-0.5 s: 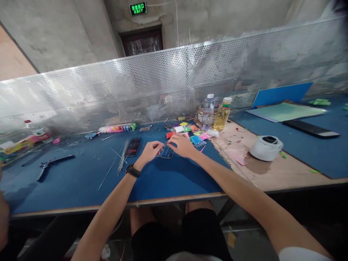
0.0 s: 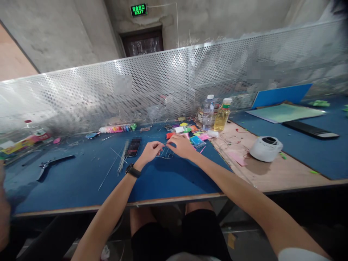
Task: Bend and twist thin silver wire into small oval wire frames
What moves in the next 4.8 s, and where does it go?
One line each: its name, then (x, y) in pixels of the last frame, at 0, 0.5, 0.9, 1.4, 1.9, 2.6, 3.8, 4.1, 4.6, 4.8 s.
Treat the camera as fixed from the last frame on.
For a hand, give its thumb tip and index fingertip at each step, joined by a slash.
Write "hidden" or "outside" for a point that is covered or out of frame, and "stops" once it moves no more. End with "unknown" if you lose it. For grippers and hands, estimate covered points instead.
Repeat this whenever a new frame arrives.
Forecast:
thin silver wire strand: hidden hidden (163, 141) (162, 133) hidden hidden hidden hidden hidden hidden
right hand: (167, 145)/(168, 145) (171, 141)/(170, 138) (166, 146)/(163, 141) (167, 145)/(164, 142) (167, 145)/(167, 145) stops

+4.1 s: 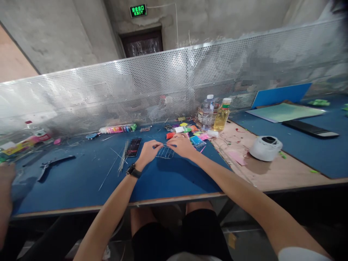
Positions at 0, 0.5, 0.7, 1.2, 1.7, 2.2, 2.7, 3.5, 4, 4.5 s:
left hand: (163, 146)/(164, 146) (163, 145)/(164, 144) (163, 145)/(164, 145) (164, 146)/(164, 147) (160, 140)/(159, 142) (159, 139)/(160, 142) (155, 136)/(155, 142) (160, 139)/(160, 145) (160, 141)/(161, 144) (157, 137)/(157, 142)

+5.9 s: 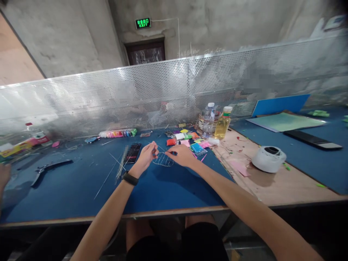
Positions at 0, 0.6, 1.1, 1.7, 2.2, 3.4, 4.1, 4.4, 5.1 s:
oval wire frame with crossbars: (163, 160) (165, 160) (164, 160) (160, 172) (160, 174) (166, 159) (169, 158) (170, 158) (168, 161)
thin silver wire strand: (162, 149) hidden hidden (164, 146) (166, 156) (181, 154) (180, 153) (181, 156) hidden
left hand: (156, 142)/(156, 148) (161, 149)/(162, 151) (162, 148)/(161, 152) (161, 146)/(160, 151) (165, 166)/(163, 161) (163, 150)/(157, 152) (166, 155)/(163, 153) (166, 156)/(164, 154) (168, 160)/(167, 157)
right hand: (166, 153)/(168, 155) (168, 150)/(167, 151) (169, 149)/(169, 149) (170, 148)/(169, 149) (172, 147)/(172, 148) (170, 147)/(169, 150) (170, 148)/(170, 150) (171, 149)/(170, 150) (168, 151)/(167, 152)

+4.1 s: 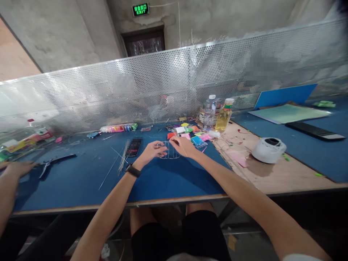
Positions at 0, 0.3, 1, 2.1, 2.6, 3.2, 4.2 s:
oval wire frame with crossbars: (170, 151) (170, 151) (169, 154) (169, 156) (169, 157) stops
thin silver wire strand: (180, 146) (181, 149) hidden hidden (162, 143) (159, 138) (160, 139)

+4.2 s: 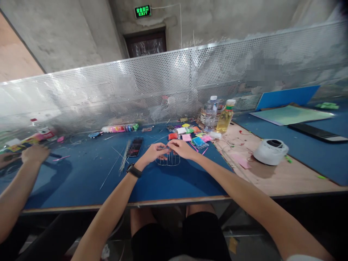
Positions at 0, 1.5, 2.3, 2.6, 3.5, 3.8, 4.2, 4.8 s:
thin silver wire strand: (162, 140) (166, 143) (162, 149) (163, 148) (164, 146) (164, 144) (166, 144) (165, 141)
left hand: (170, 151)/(168, 149) (164, 141)/(166, 147) (163, 143)/(164, 147) (163, 144)/(164, 149) (164, 144)/(164, 149) (164, 145)/(164, 149) (166, 147)/(164, 152) (160, 141)/(160, 145)
right hand: (169, 144)/(168, 149) (171, 144)/(167, 143) (172, 147)/(163, 144) (172, 145)/(164, 143) stops

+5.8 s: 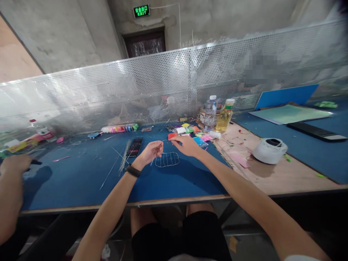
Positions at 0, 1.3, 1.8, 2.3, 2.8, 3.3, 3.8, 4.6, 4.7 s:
thin silver wire strand: (165, 141) (168, 146) (168, 147) (168, 144) (169, 147) (170, 147) (169, 146) (167, 141) (167, 141)
left hand: (162, 143)/(162, 147) (166, 148)/(164, 151) (167, 149)/(165, 153) (166, 146)/(164, 151) (168, 149)/(168, 152) (167, 149)/(170, 151) (168, 149)/(168, 152) (162, 143)/(161, 147) (162, 143)/(162, 147)
right hand: (173, 142)/(168, 140) (170, 143)/(172, 146) (170, 143)/(177, 148) (172, 140)/(179, 147) (171, 142)/(178, 148) (171, 142)/(178, 148) (171, 142)/(178, 148) (174, 136)/(179, 144) (174, 136)/(179, 144)

